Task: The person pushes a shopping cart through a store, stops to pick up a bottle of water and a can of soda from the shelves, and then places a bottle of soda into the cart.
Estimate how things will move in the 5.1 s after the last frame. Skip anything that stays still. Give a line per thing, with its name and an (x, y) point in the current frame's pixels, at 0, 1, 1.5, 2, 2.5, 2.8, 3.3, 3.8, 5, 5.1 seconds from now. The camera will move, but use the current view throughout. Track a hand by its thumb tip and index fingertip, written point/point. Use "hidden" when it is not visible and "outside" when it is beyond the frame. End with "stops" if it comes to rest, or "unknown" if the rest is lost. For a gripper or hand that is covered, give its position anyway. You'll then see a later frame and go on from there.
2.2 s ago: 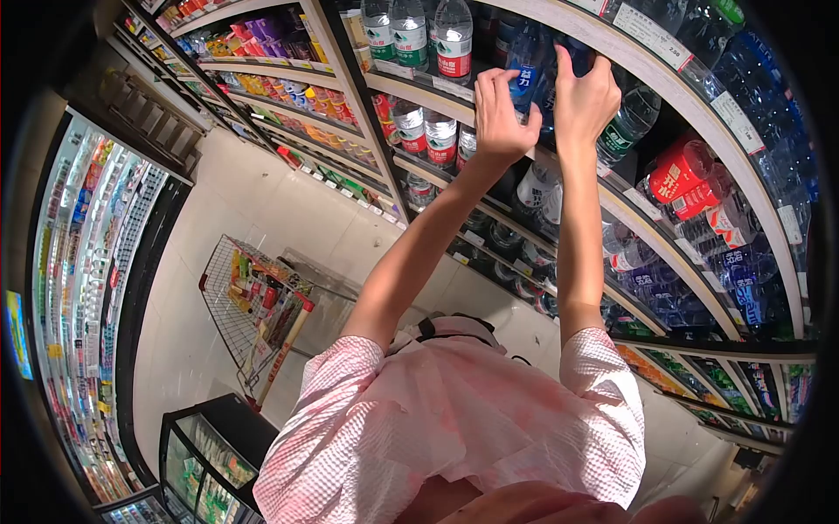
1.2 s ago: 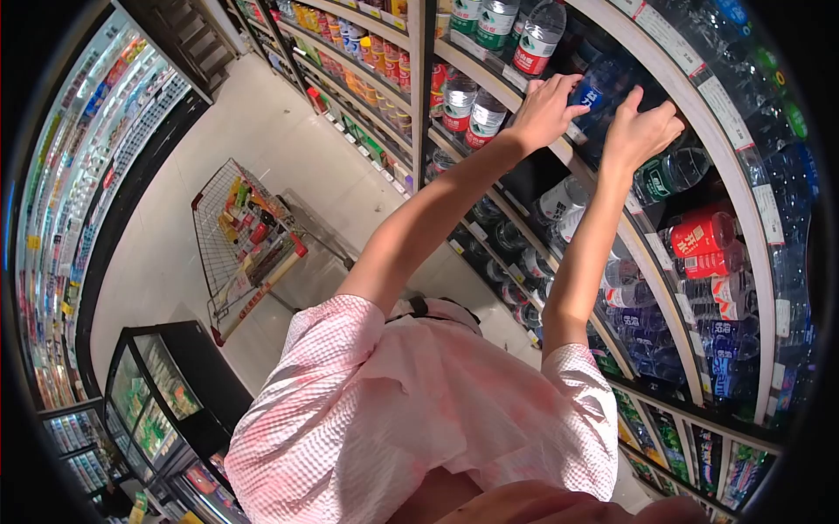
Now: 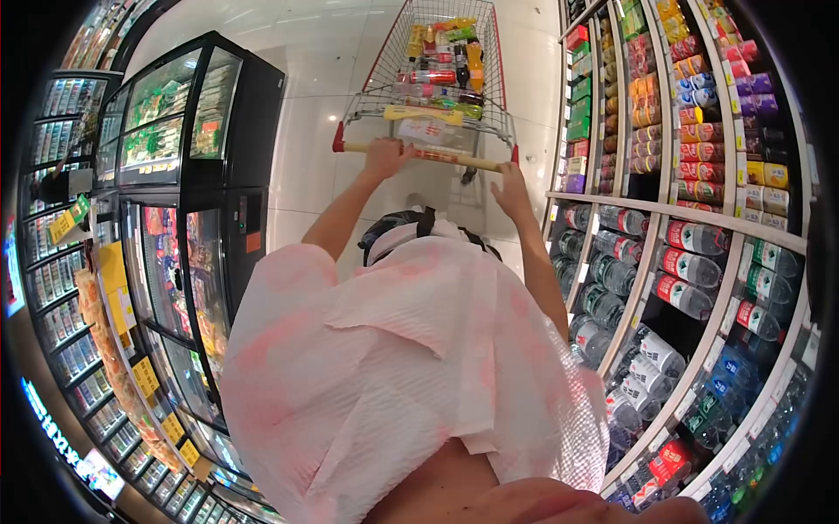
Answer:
metal shopping cart with red trim: (433, 85) (435, 87) (446, 68) (447, 66) (451, 66) (450, 55) stops
clear Fanta bottle with pink label and blue cap: (422, 90) (422, 90) (416, 77) (414, 63) (462, 15) (474, 31) (479, 189) (475, 465) outside outside
left hand: (410, 150)/(399, 153) (376, 78)/(365, 71) (386, 63)/(375, 53) (389, 55)/(375, 43) (404, 40)/(384, 25) (479, 40)/(483, 30) (462, 185)/(470, 199) (413, 439)/(456, 438) outside outside
right hand: (496, 181)/(501, 169) (431, 95)/(435, 93) (416, 77)/(413, 65) (409, 56)/(411, 48) (476, 18)/(475, 27) (464, 52)/(467, 57) (507, 236)/(531, 219) (481, 519)/(498, 513) outside outside

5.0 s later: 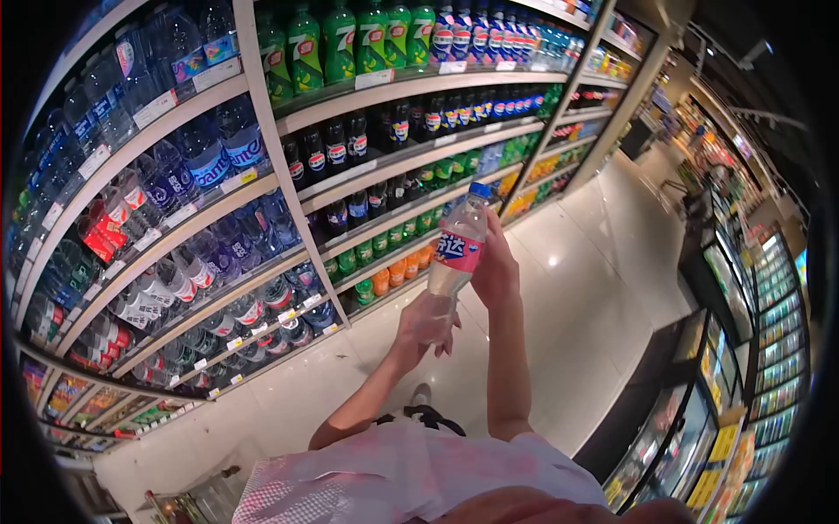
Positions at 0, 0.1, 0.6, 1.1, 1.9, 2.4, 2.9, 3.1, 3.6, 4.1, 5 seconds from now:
clear Fanta bottle with pink label and blue cap: (455, 259) (477, 222) (519, 128) (568, 104) (610, 118) (630, 129) (636, 114) (640, 104) (636, 107) (632, 99) (624, 93)
left hand: (440, 318)/(453, 301) (463, 281)/(479, 269) (519, 173)/(506, 162) (570, 133)/(569, 133) (614, 140)/(601, 136) (627, 151)/(618, 148) (634, 133)/(629, 131) (627, 116)/(621, 112) (605, 103)/(600, 97) (596, 97)/(594, 95) (611, 104)/(609, 97)
right hand: (487, 231)/(476, 204) (502, 201)/(482, 175) (518, 124)/(517, 108) (573, 105)/(559, 98) (601, 116)/(590, 113) (628, 130)/(621, 124) (634, 114)/(629, 109) (635, 108)/(631, 103) (632, 114)/(630, 109) (627, 107)/(624, 102) (620, 98)/(618, 89)

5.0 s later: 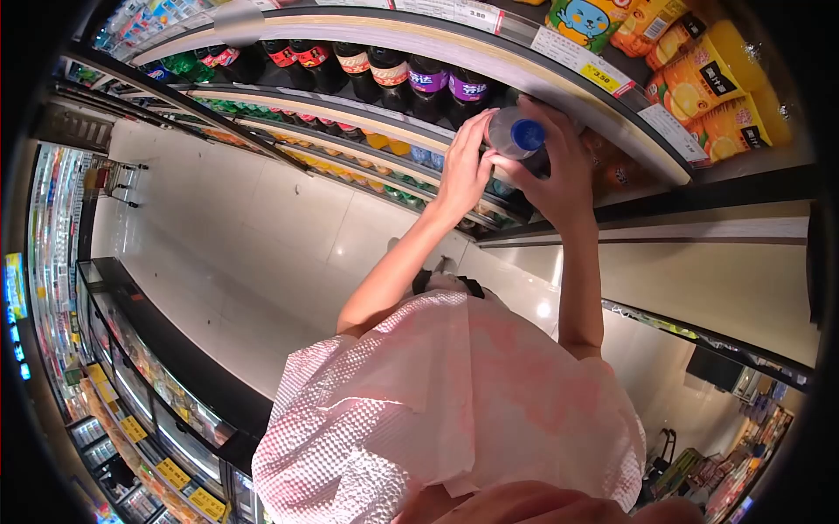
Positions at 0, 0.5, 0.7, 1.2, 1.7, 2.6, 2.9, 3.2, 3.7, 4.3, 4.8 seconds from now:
clear Fanta bottle with pink label and blue cap: (509, 136) (491, 115) (485, 103) (479, 94) (491, 99) (503, 109) (491, 113) (476, 114) (437, 120) hidden hidden
left hand: (493, 155)/(494, 116) (496, 146)/(492, 126) (507, 139)/(494, 110) (506, 144)/(490, 94) (504, 145)/(494, 101) (501, 145)/(489, 96) (497, 151)/(482, 102) (492, 154)/(480, 109) (282, 200)/(282, 196) (253, 280)/(252, 282) (224, 276)/(225, 278)
right hand: (507, 156)/(528, 99) (497, 119)/(497, 77) (507, 101)/(518, 81) (539, 106)/(537, 92) (530, 108)/(529, 90) (558, 113)/(586, 105) (564, 117)/(587, 104) (573, 123)/(596, 124) (340, 143)/(353, 131) (265, 193)/(269, 194) (188, 156)/(188, 158)

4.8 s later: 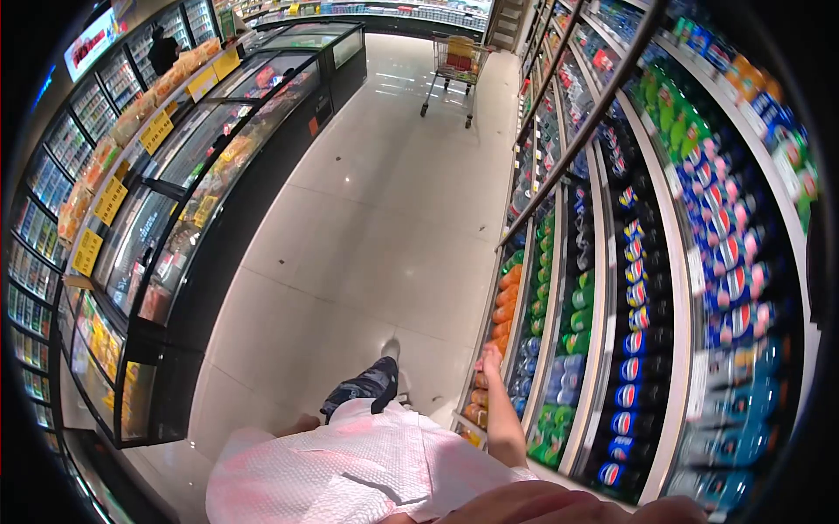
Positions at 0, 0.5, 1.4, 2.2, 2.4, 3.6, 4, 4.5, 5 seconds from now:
metal shopping cart with red trim: (454, 65) (454, 65) (454, 65) (454, 65) (462, 36) (469, 23) (473, 23) stops
left hand: (328, 419)/(326, 418) (360, 283)/(355, 285) (392, 168)/(389, 171) (425, 46)/(424, 50) (430, 36)/(428, 41) (440, 24)/(439, 25) (445, 22)/(444, 23) (451, 21)/(449, 22) (452, 16)/(450, 17)
right hand: (486, 351)/(482, 347) (481, 269)/(481, 275) (487, 114)/(486, 117) (493, 68)/(487, 75) (495, 51)/(491, 59) (485, 36)/(486, 39) (488, 34)/(489, 36) stops

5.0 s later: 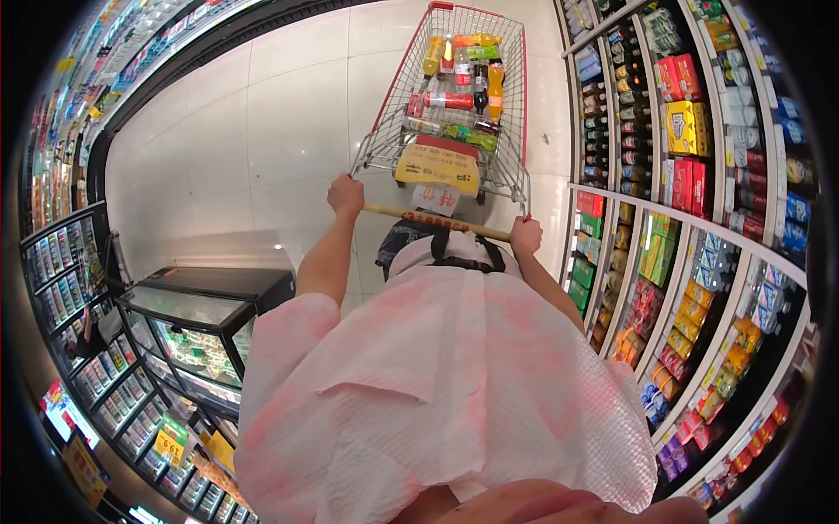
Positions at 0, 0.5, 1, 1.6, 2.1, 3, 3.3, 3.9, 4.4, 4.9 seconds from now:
metal shopping cart with red trim: (452, 111) (453, 68) (461, 73) (469, 80) (467, 72) (490, 134) (492, 162) (492, 220) (488, 286) (480, 313)
left hand: (353, 182)/(349, 183) (349, 103)/(343, 105) (368, 113)/(361, 117) (406, 129)/(399, 135) (398, 130)/(390, 132) (428, 235)/(419, 233) (425, 268)/(415, 265) (424, 342)/(417, 337) (430, 402)/(422, 398) (426, 425)/(418, 421)
right hand: (521, 217)/(524, 227) (517, 148)/(520, 159) (539, 148)/(542, 158) (572, 145)/(574, 156) (570, 145)/(569, 150) (578, 253)/(580, 251) (568, 289)/(569, 287) (552, 355)/(552, 353) (536, 409)/(538, 404) (517, 426)/(522, 421)

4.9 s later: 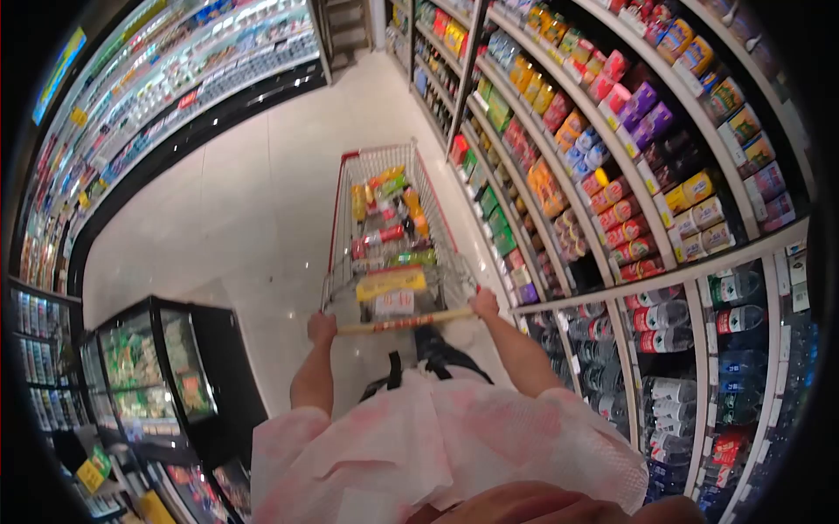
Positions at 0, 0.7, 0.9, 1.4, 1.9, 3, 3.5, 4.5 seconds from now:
metal shopping cart with red trim: (387, 238) (412, 344) (418, 367) (429, 418) (428, 456) outside outside outside
left hand: (332, 316)/(324, 320) (363, 435)/(361, 435) (374, 457)/(368, 457) (372, 487)/(368, 488) (362, 494)/(351, 483) outside outside outside
right hand: (471, 300)/(478, 299) (504, 406)/(513, 402) (506, 425)/(516, 420) (504, 466)/(509, 463) (461, 504)/(465, 501) outside outside outside

